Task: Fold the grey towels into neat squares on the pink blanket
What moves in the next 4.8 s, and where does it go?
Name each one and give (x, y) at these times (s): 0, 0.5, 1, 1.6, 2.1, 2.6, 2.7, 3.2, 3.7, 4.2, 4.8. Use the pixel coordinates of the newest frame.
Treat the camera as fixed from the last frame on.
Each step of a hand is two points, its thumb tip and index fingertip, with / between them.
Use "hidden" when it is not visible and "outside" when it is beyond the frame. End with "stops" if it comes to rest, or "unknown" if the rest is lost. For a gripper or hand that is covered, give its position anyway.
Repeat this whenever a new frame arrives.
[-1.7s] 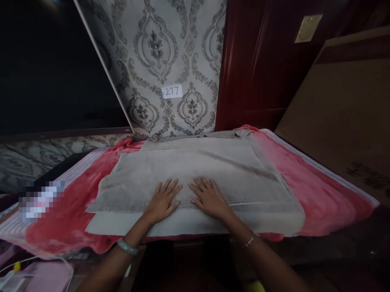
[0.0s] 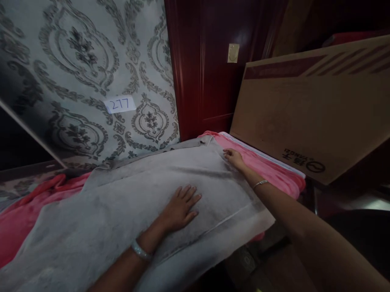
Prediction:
grey towel: (149, 204) (154, 209) (155, 202) (158, 210) (158, 210) (158, 220) (158, 217) (151, 218) (153, 208) (150, 214) (150, 214)
right hand: (224, 155)/(222, 151) (215, 152)/(213, 148) (211, 152)/(210, 149) (197, 169)/(197, 163) (173, 225)/(166, 212) (165, 246)/(158, 229) (165, 245)/(158, 229) outside outside outside outside

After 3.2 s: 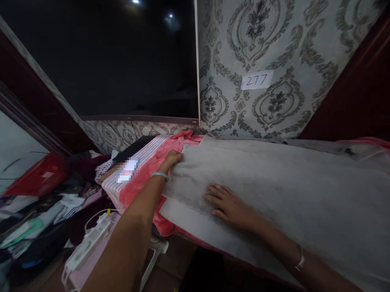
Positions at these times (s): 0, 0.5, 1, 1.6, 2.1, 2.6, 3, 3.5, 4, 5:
left hand: (182, 156)/(180, 159) (185, 144)/(185, 146) (192, 148)/(190, 144) (191, 157)/(190, 149) (210, 156)/(210, 153) (212, 152)/(212, 146) (226, 161)/(227, 153) (224, 158)/(222, 150) (224, 158)/(222, 150) (254, 166)/(255, 156)
right hand: (210, 214)/(203, 199) (204, 224)/(194, 202) (204, 224)/(194, 202) (203, 224)/(195, 203) (238, 173)/(236, 165) (238, 171)/(235, 163) (241, 168)/(240, 161) (324, 165)/(326, 159) unknown

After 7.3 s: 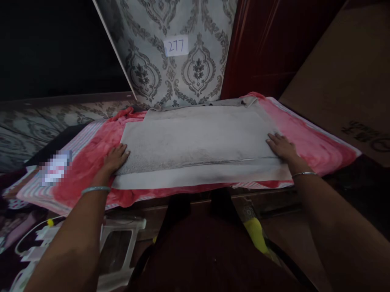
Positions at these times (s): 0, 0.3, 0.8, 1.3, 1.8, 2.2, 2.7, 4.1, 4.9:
left hand: (127, 152)/(125, 146) (159, 148)/(158, 143) (199, 158)/(198, 148) (199, 157)/(197, 146) (201, 159)/(199, 148) (204, 159)/(201, 148) (171, 160)/(166, 150) (120, 150)/(118, 150) (119, 150)/(118, 150)
right hand: (268, 139)/(268, 136) (239, 140)/(241, 133) (201, 155)/(200, 145) (225, 146)/(227, 138) (266, 143)/(268, 137) (202, 154)/(197, 145) stops

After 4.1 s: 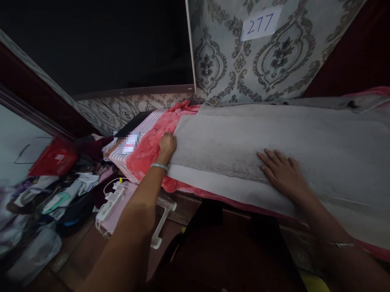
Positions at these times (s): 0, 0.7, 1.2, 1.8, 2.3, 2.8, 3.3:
grey towel: (268, 146) (268, 146) (265, 145) (262, 145) (257, 144) (256, 145) (258, 147)
right hand: (262, 166)/(257, 153) (262, 165)/(256, 153) (262, 165)/(256, 152) (262, 165)/(256, 153) (196, 162)/(189, 153) (193, 166)/(186, 157) (194, 168)/(187, 158)

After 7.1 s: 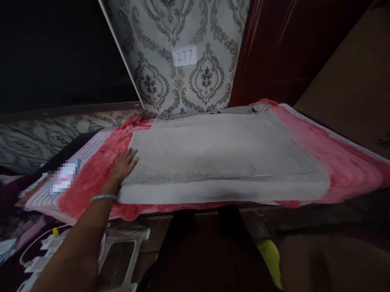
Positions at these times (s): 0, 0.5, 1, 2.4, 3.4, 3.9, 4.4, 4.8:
left hand: (136, 159)/(137, 151) (129, 161)/(126, 163) (164, 125)/(163, 124) (176, 146)/(181, 141) (182, 149)/(184, 143) (184, 150)/(184, 142) (183, 148)/(183, 141) (209, 149)/(212, 141)

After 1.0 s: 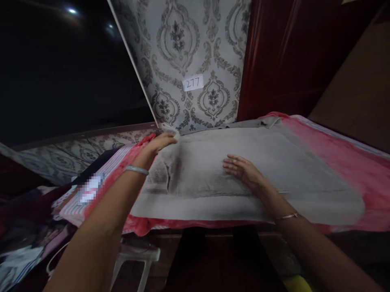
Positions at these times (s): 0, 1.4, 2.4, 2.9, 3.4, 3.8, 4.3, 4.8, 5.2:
grey towel: (216, 164) (224, 166) (224, 163) stops
left hand: (176, 141)/(175, 140) (187, 160)/(191, 156) (192, 163)/(194, 157) (194, 163)/(195, 156) (193, 162)/(194, 155) (219, 163)/(222, 155) (231, 147)/(233, 140) (232, 146)/(233, 139) (229, 146)/(230, 142)
right hand: (230, 161)/(228, 157) (229, 146)/(230, 139) (238, 159)/(240, 148) (243, 162)/(245, 152) (243, 166)/(243, 156) (221, 182)/(217, 170) stops

